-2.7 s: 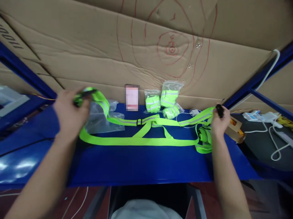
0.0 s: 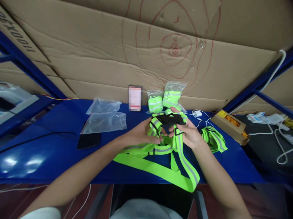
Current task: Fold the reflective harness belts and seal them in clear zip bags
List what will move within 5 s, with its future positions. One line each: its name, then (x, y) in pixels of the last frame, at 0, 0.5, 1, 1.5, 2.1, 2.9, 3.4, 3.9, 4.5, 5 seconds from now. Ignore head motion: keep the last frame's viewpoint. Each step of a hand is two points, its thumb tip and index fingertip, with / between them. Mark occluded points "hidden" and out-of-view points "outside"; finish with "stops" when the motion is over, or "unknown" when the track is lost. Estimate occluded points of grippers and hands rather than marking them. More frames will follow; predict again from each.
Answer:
neon green reflective harness belt: (165, 143) (162, 144) (157, 147) (149, 197) (159, 152) (155, 147) (158, 151) (160, 156) stops
left hand: (160, 142)/(166, 123) (164, 137)/(162, 133) (165, 138)/(165, 126) unknown
right hand: (176, 126)/(170, 112) (167, 129)/(165, 116) (168, 136)/(162, 125) (155, 200)/(145, 179) (168, 132)/(165, 125) (168, 150)/(168, 148) (179, 140)/(183, 123) (164, 132)/(162, 128) (165, 134)/(160, 129) (167, 131)/(165, 119)

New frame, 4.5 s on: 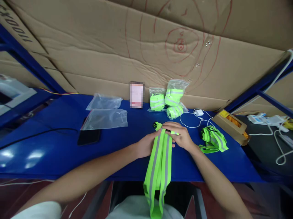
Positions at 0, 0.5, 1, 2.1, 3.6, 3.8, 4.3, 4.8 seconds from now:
left hand: (162, 130)/(172, 139) (166, 134)/(168, 135) (164, 135)/(170, 136) (164, 139)/(170, 134) (160, 128)/(170, 139) (161, 129)/(168, 138) (165, 141)/(169, 137) (163, 137)/(168, 137)
right hand: (167, 133)/(162, 128) (169, 131)/(167, 118) (164, 136)/(162, 132) (166, 133)/(162, 129) (169, 133)/(161, 128) (166, 138)/(160, 128) (164, 137)/(161, 126) (164, 134)/(163, 126)

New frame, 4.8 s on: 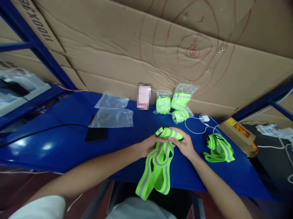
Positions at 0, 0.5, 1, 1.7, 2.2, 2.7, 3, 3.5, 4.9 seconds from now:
neon green reflective harness belt: (160, 157) (163, 152) (164, 150) (163, 149) (165, 145) (165, 142) (164, 140) (165, 139) (166, 136)
left hand: (169, 141)/(173, 142) (171, 150)/(172, 146) (171, 142)/(172, 142) (169, 149)/(171, 142) (167, 149)/(171, 142) (167, 140)/(169, 137) (169, 144)/(170, 136) (170, 146)/(173, 137) (170, 138)/(170, 134)
right hand: (170, 138)/(169, 129) (174, 139)/(169, 132) (173, 140)/(167, 133) (170, 140)/(167, 132) (170, 141)/(169, 127) (173, 141)/(165, 133) (171, 144)/(171, 124) (170, 136)/(170, 125) (167, 139)/(170, 126)

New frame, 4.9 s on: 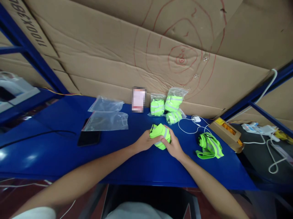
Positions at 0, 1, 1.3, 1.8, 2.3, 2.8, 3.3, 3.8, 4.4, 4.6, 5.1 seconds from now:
neon green reflective harness belt: (160, 136) (169, 130) (170, 129) (174, 127) (166, 138) (167, 142) (165, 138) (160, 139) (143, 137) (144, 140) (143, 145)
clear zip bag: (106, 122) (108, 125) (135, 119) (144, 137) (137, 133) (140, 136) (140, 134) (139, 136) (142, 138) (146, 141) (144, 145)
left hand: (164, 137)/(165, 134) (96, 121)/(88, 119) (135, 129)/(138, 124) (156, 157)/(166, 133) (159, 148)/(162, 123) (161, 154)/(166, 129) (161, 151)/(168, 130) (162, 152)/(167, 129) (165, 139)/(171, 125) (168, 149)/(179, 131) (157, 142)/(163, 124)
right hand: (162, 139)/(164, 127) (170, 129)/(170, 124) (171, 129)/(171, 124) (176, 125)/(177, 121) (166, 139)/(165, 130) (166, 146)/(164, 136) (163, 137)/(165, 130) (162, 141)/(160, 132) (166, 136)/(156, 136) (165, 147)/(158, 139) (163, 144)/(157, 140)

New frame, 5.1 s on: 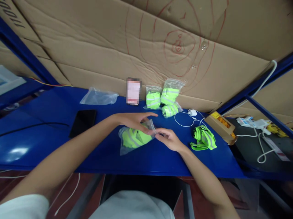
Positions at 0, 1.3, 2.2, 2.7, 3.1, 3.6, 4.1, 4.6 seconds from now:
neon green reflective harness belt: (136, 137) (143, 136) (141, 137) (139, 137) (137, 138) (140, 136) (143, 138) (144, 140)
clear zip bag: (137, 137) (143, 134) (142, 136) (140, 136) (138, 138) (140, 136) (143, 137) (144, 139)
left hand: (150, 134)/(158, 117) (146, 112)/(151, 114) (148, 115)/(153, 116) (147, 114)/(152, 116) (148, 115)/(153, 118) (146, 112)/(149, 113) (145, 113)/(149, 115) (151, 120)/(153, 116)
right hand: (156, 136)/(151, 132) (162, 128)/(162, 123) (160, 130)/(158, 126) (160, 134)/(160, 133) (159, 137)/(158, 134) (161, 128)/(160, 128) (161, 128)/(162, 129) (159, 129)/(162, 131)

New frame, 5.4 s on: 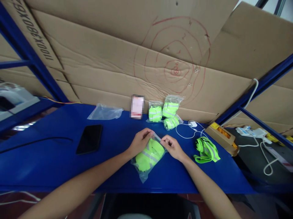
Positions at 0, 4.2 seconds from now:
neon green reflective harness belt: (149, 155) (148, 147)
clear zip bag: (149, 155) (148, 147)
right hand: (161, 142)/(162, 143) (155, 132)/(155, 133)

